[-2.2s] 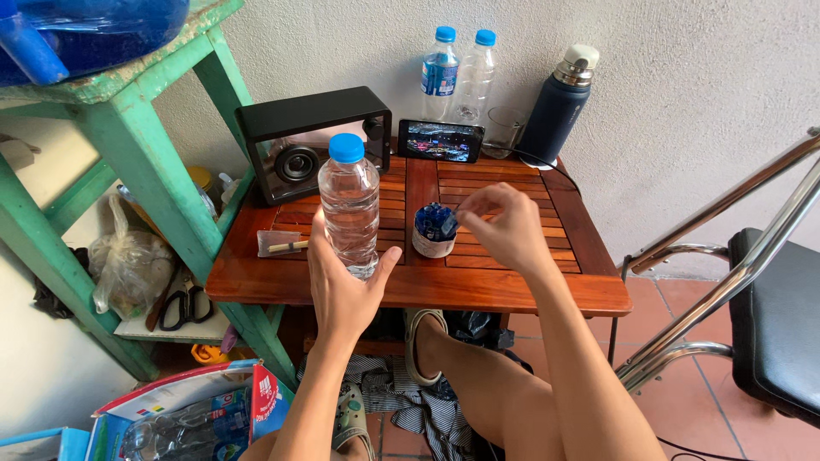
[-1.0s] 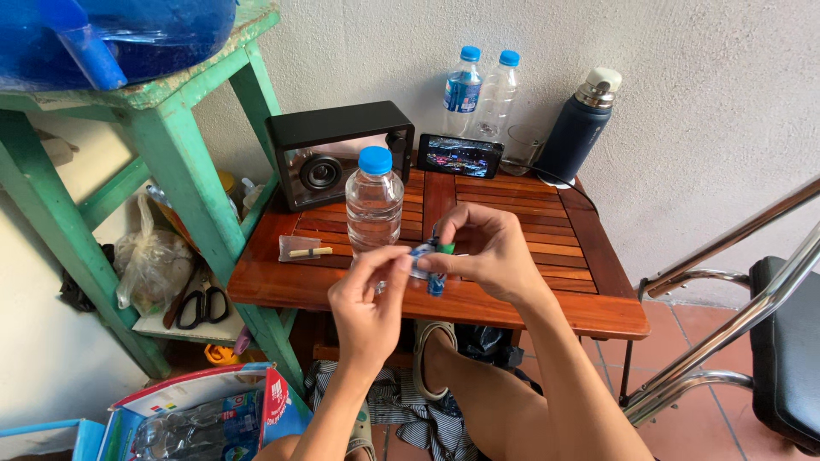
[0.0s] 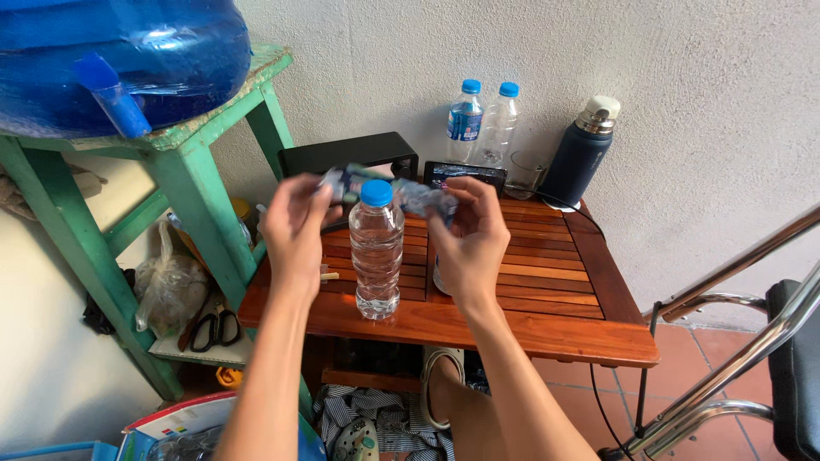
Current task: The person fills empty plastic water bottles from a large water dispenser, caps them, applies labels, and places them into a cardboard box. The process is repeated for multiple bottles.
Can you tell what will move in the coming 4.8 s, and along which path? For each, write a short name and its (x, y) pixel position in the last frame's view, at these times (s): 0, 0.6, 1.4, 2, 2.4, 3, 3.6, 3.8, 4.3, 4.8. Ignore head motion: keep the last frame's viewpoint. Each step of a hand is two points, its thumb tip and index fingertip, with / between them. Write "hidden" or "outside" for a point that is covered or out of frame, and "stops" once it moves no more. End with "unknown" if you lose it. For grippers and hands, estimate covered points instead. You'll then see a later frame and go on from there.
clear water bottle with blue cap: (377, 251) (377, 251) (364, 254) (369, 252) (374, 250) (374, 249) (375, 249) (377, 246) (384, 256) (351, 265)
blue plastic bottle label: (395, 192) (396, 252) (377, 254) (376, 252) (376, 253) (379, 254) (380, 257) (380, 254) (386, 253) (353, 263)
left hand: (328, 190)/(321, 182) (362, 261)/(354, 262) (371, 262)/(332, 223) (380, 265)/(352, 231) (393, 266)/(352, 236) (403, 264)/(354, 243) (407, 266)/(362, 247) (403, 267)/(365, 247) (397, 268)/(381, 231) (363, 272)/(354, 228)
right hand: (427, 214)/(450, 183) (409, 253)/(416, 228) (403, 257)/(412, 228) (403, 256)/(421, 228) (395, 253)/(419, 233) (398, 262)/(413, 234) (374, 284)/(403, 227) (372, 286)/(403, 233) (381, 255)/(398, 185) (361, 256)/(391, 190)

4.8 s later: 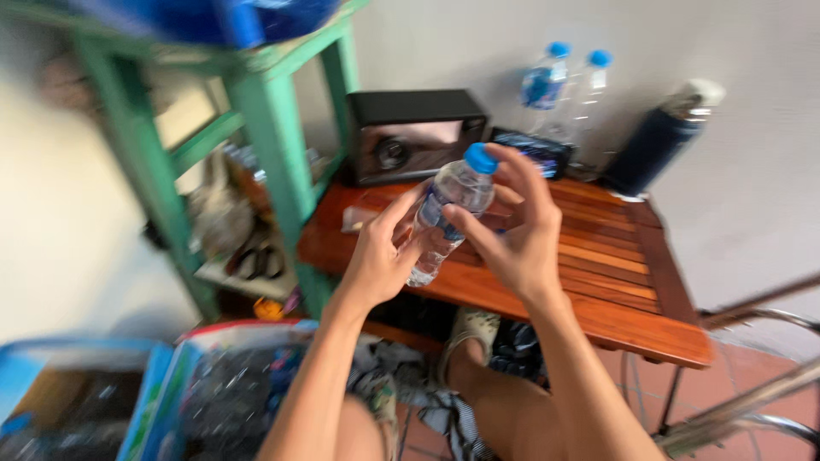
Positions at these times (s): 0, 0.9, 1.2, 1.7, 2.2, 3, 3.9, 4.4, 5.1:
clear water bottle with blue cap: (448, 215) outside outside outside outside hidden hidden hidden hidden
blue plastic bottle label: (442, 215) (252, 459) outside outside outside hidden hidden hidden hidden
clear unlabeled plastic bottle: hidden hidden hidden hidden hidden (308, 282) (361, 299) (292, 181) (272, 162)
left hand: (438, 228)/(434, 181) outside/(250, 447) outside/(251, 454) (194, 429)/(185, 428) outside (319, 308)/(297, 258) (368, 301)/(367, 280) (324, 186)/(270, 164) outside
right hand: (446, 210)/(490, 144) outside/(281, 442) outside/(281, 446) outside/(227, 436) (176, 444)/(176, 421) (366, 225)/(374, 239) (439, 261)/(430, 241) (351, 233)/(333, 225) (334, 221)/(318, 238)

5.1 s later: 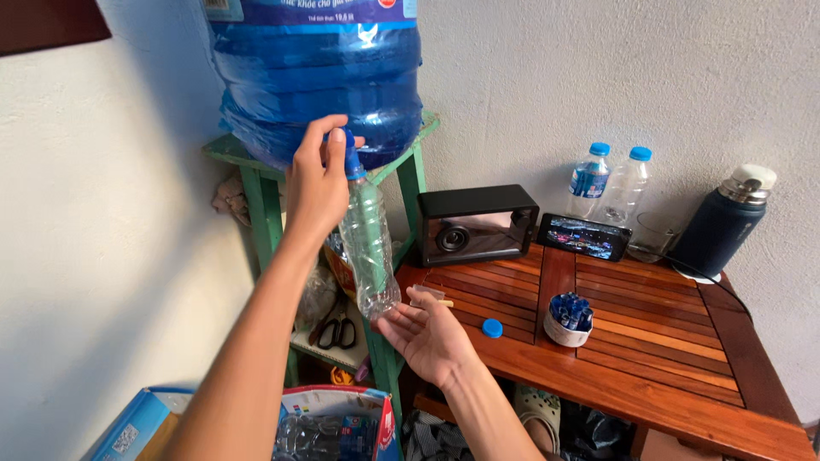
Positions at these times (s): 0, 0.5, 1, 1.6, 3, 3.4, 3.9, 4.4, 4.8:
right hand: (409, 290)/(396, 304) (408, 295)/(395, 303) (412, 298)/(388, 301) (421, 310)/(411, 310) (420, 318)/(415, 308) stops

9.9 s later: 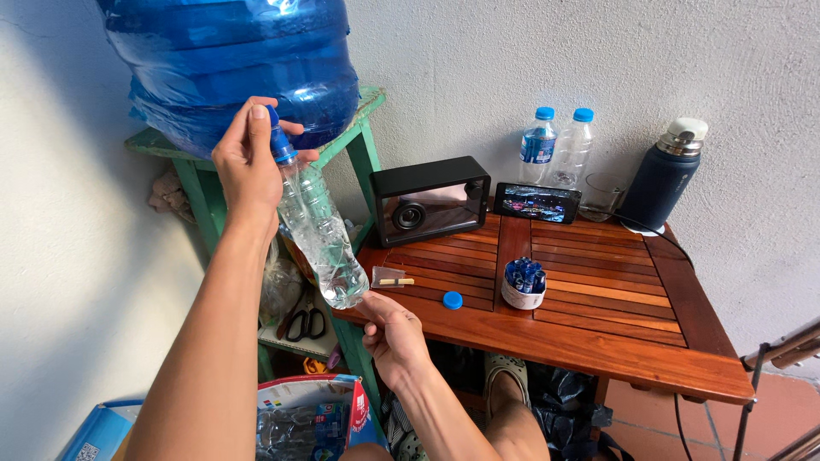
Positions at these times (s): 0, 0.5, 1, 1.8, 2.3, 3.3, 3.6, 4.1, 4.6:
right hand: (365, 298)/(362, 292) (365, 298)/(361, 291) (359, 301)/(353, 292) (335, 309)/(337, 292) stops

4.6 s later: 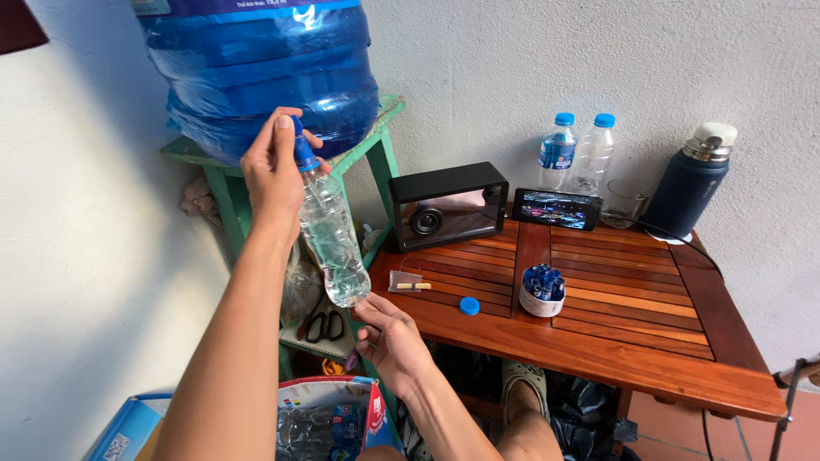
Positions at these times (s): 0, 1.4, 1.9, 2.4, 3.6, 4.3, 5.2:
clear unlabeled plastic bottle: (331, 236) (330, 235) (333, 232) (331, 233) (331, 234) (330, 233) (429, 258)
left hand: (282, 117)/(306, 119) (283, 117)/(305, 118) (284, 115)/(306, 118) (285, 115)/(307, 118) (285, 116)/(305, 119) (304, 192)/(268, 169) (456, 276)/(411, 238)
right hand: (356, 305)/(356, 294) (355, 304)/(355, 293) (357, 302)/(359, 289) (357, 302)/(358, 290) (356, 300)/(358, 290) (355, 297)/(357, 287) (473, 315)/(472, 301)

